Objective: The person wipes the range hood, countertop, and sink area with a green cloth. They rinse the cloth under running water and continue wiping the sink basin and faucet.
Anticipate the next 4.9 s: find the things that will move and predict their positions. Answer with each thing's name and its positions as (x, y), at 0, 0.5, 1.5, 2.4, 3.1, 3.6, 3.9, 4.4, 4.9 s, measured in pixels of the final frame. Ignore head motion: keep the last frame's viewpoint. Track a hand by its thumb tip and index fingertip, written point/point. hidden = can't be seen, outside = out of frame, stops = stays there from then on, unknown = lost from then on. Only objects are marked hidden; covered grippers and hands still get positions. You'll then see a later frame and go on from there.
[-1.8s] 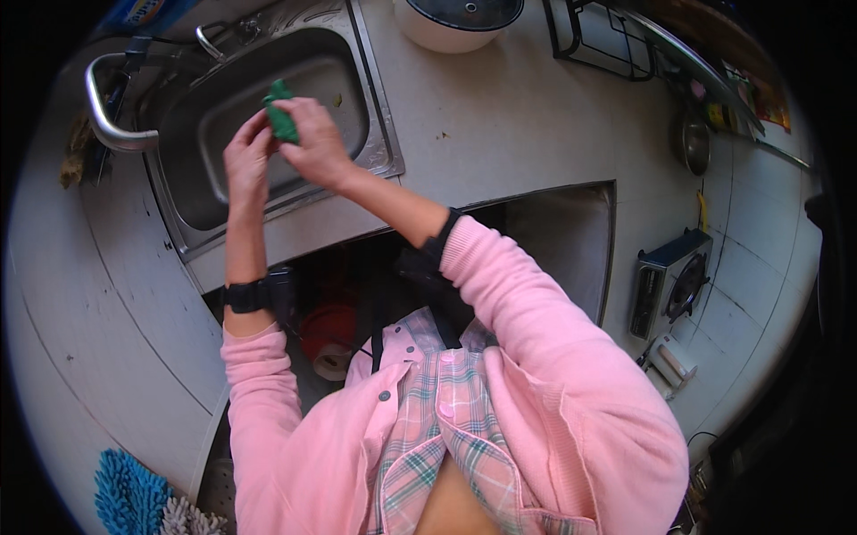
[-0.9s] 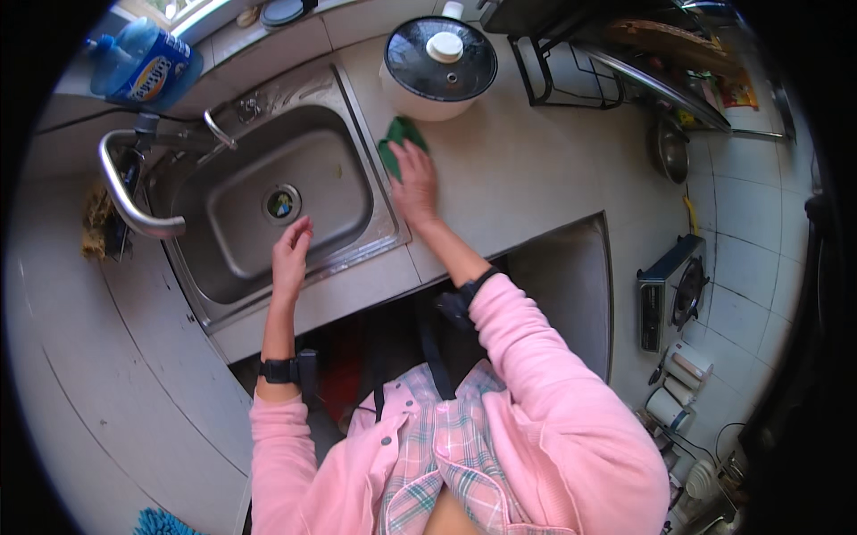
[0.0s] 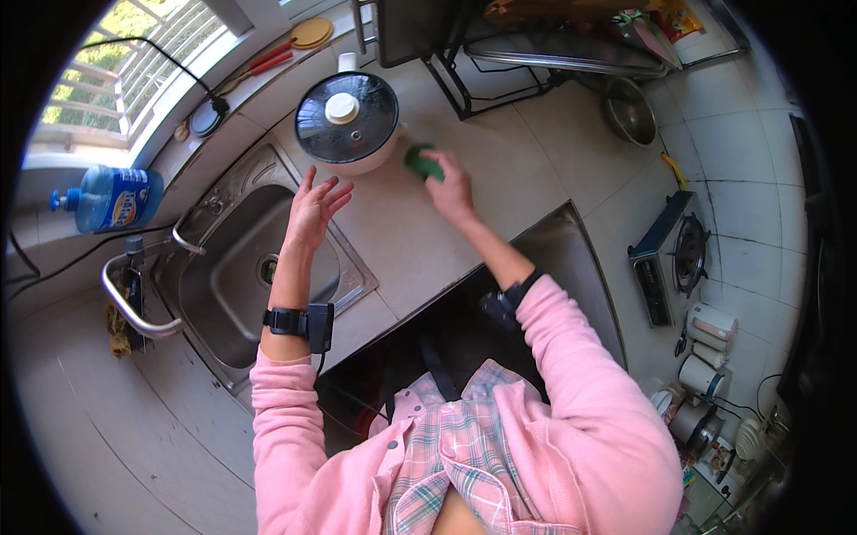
green cloth: (423, 163) (413, 105) (315, 325) (295, 334) (246, 290) (260, 291) (248, 294) (233, 287) (258, 297)
left hand: (326, 184)/(312, 168) (343, 185)/(323, 162) (246, 388)/(241, 377) (197, 327)/(193, 316) (183, 257)/(177, 254) (194, 260)/(192, 256) (232, 276)/(249, 268) (229, 279)/(241, 269) (229, 291)/(242, 281)
right hand: (428, 178)/(421, 155) (421, 131)/(407, 112) (338, 352)/(317, 350) (310, 333)/(296, 332) (238, 261)/(231, 275) (246, 272)/(246, 271) (235, 290)/(235, 282) (223, 288)/(234, 279) (238, 273)/(243, 267)

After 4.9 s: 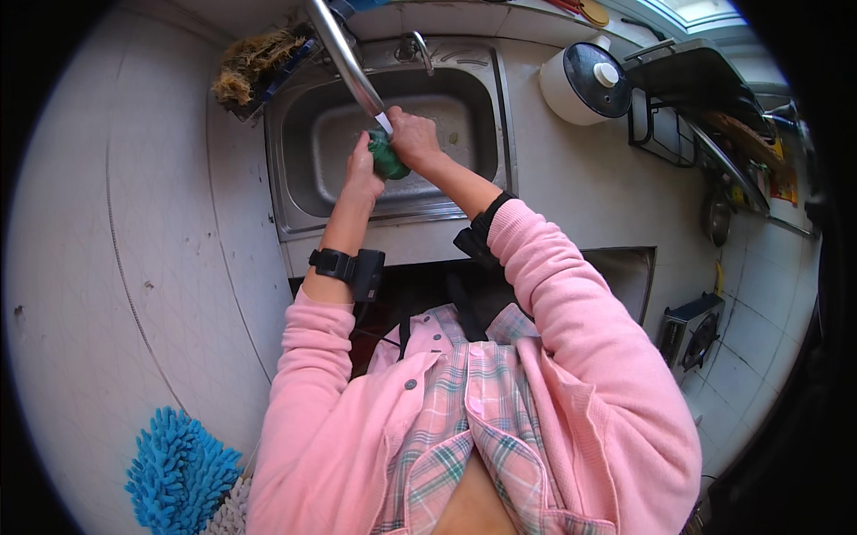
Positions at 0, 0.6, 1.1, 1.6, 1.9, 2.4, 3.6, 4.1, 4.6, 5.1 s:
green cloth: (387, 156) (391, 162) (390, 154) (399, 138) (395, 161) (394, 159) (397, 162) (404, 164) (403, 158) (437, 159)
left hand: (361, 132)/(377, 133) (374, 129)/(391, 129) (363, 125)/(372, 125) (375, 134)/(399, 136) (374, 133)/(390, 129) (369, 140)/(389, 140) (357, 138)/(380, 142) (397, 138)/(406, 134) (430, 172)/(419, 163) (450, 163)/(436, 150)
right hand: (387, 121)/(393, 120) (389, 116)/(391, 115) (391, 137)/(391, 138) (357, 158)/(368, 158) (372, 126)/(385, 135) (387, 116)/(387, 125) (380, 125)/(380, 125) (380, 128)/(369, 128) (379, 130)/(371, 138) (426, 112)/(417, 125)

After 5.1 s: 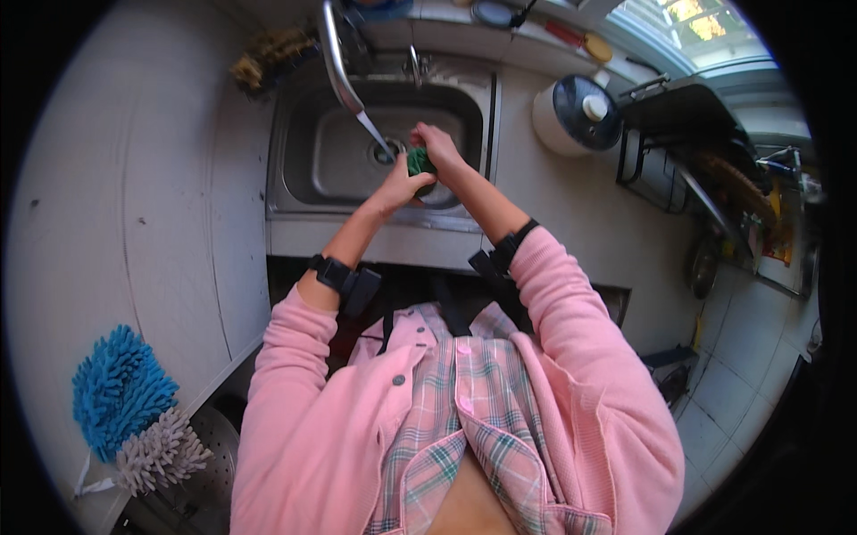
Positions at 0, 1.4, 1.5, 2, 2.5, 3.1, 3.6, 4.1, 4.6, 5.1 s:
green cloth: (420, 169) outside outside outside outside outside (458, 88) (411, 152) (417, 148) (422, 144)
left hand: (430, 173)/(421, 160) outside outside outside outside outside (402, 49)/(434, 52) (402, 121)/(413, 124) (393, 128)/(405, 128) (407, 133)/(425, 136)
right hand: (418, 123)/(410, 134) outside outside outside outside outside (422, 16)/(442, 21) (399, 118)/(410, 132) (401, 128)/(409, 129) (428, 129)/(428, 137)

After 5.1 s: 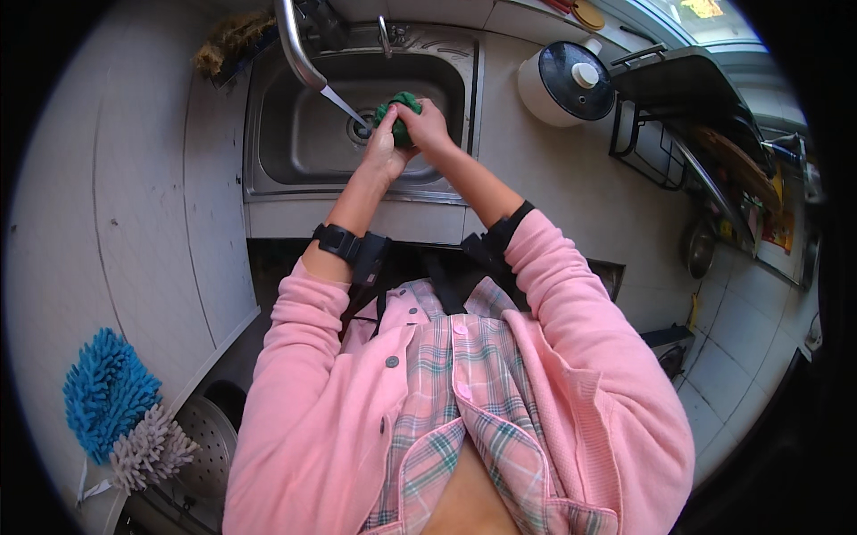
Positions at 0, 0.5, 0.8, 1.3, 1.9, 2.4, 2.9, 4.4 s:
green cloth: (399, 116) (410, 122) (409, 144) (413, 149) (404, 170) (397, 176) (413, 168) hidden
left hand: (383, 106)/(403, 108) (392, 114)/(410, 118) (386, 111)/(405, 119) (398, 120)/(411, 124) (389, 133)/(401, 140) (296, 82)/(297, 89) (293, 53)/(291, 49) (382, 121)/(398, 126)
right hand: (404, 100)/(406, 108) (398, 113)/(412, 124) (407, 109)/(406, 112) (398, 111)/(407, 123) (389, 131)/(397, 127) (387, 148)/(372, 160) (412, 140)/(396, 149) (376, 114)/(386, 121)

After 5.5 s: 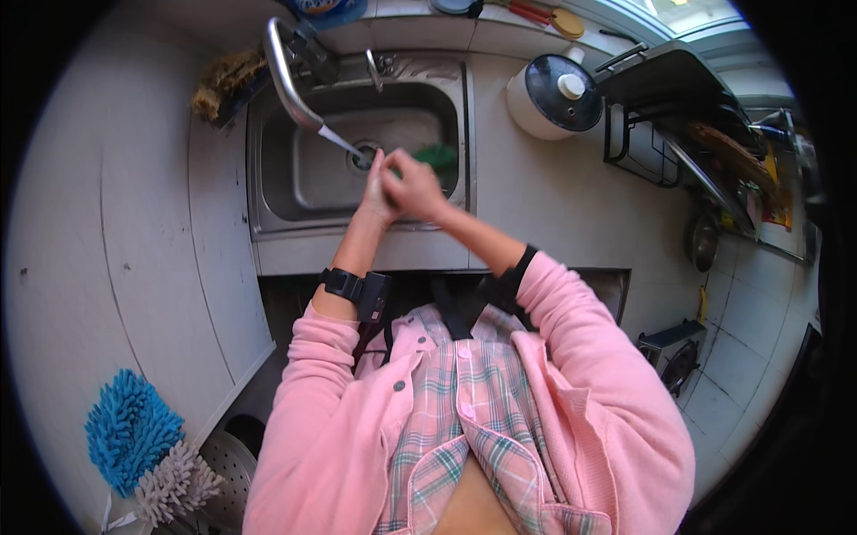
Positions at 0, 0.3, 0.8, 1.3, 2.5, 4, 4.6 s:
green cloth: (431, 160) (407, 192) (426, 172) (416, 174) (451, 109) (318, 172) (336, 190)
left hand: (381, 154)/(409, 163) (390, 152)/(404, 153) (409, 141)/(425, 144) (400, 142)/(408, 145) (387, 175)/(393, 174) (296, 180)/(314, 177) (318, 167)/(335, 171)
right hand: (386, 172)/(389, 165) (394, 137)/(405, 142) (426, 126)/(414, 142) (409, 131)/(409, 144) (457, 125)/(456, 120) (288, 190)/(297, 188) (319, 139)/(326, 152)

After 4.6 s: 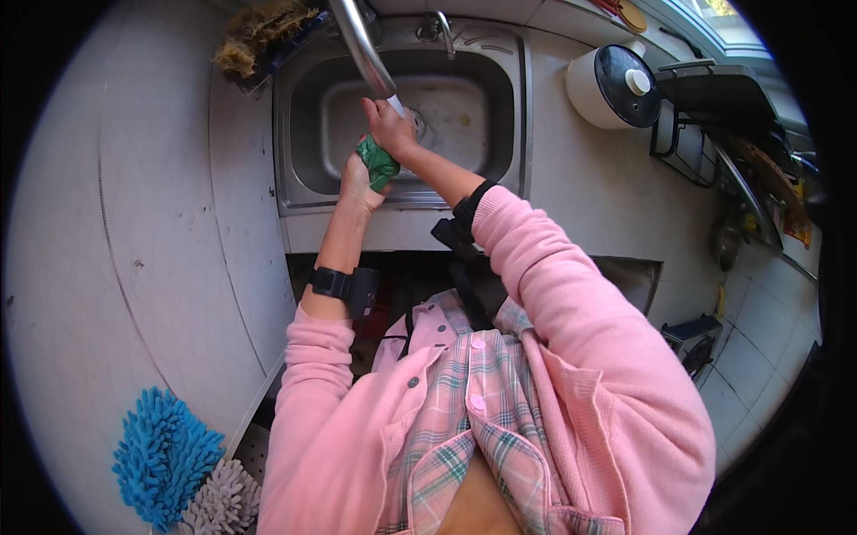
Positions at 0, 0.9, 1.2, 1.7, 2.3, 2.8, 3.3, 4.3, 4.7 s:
green cloth: (378, 162) (370, 155) (398, 145) (395, 139) (406, 136) (415, 134) (397, 142) (395, 122) (405, 134)
left hand: (357, 136)/(376, 141) (354, 127)/(375, 119) (378, 117)/(394, 115) (381, 114)/(404, 121) (382, 103)/(405, 102) (374, 133)/(390, 134) (385, 117)/(395, 115) (383, 121)/(396, 122) (362, 132)/(385, 136)
right hand: (362, 106)/(368, 119) (349, 115)/(364, 113) (381, 106)/(389, 114) (395, 106)/(399, 106) (379, 118)/(389, 129) (363, 133)/(371, 130) (406, 113)/(407, 119) (378, 123)/(392, 123) (365, 139)/(373, 141)

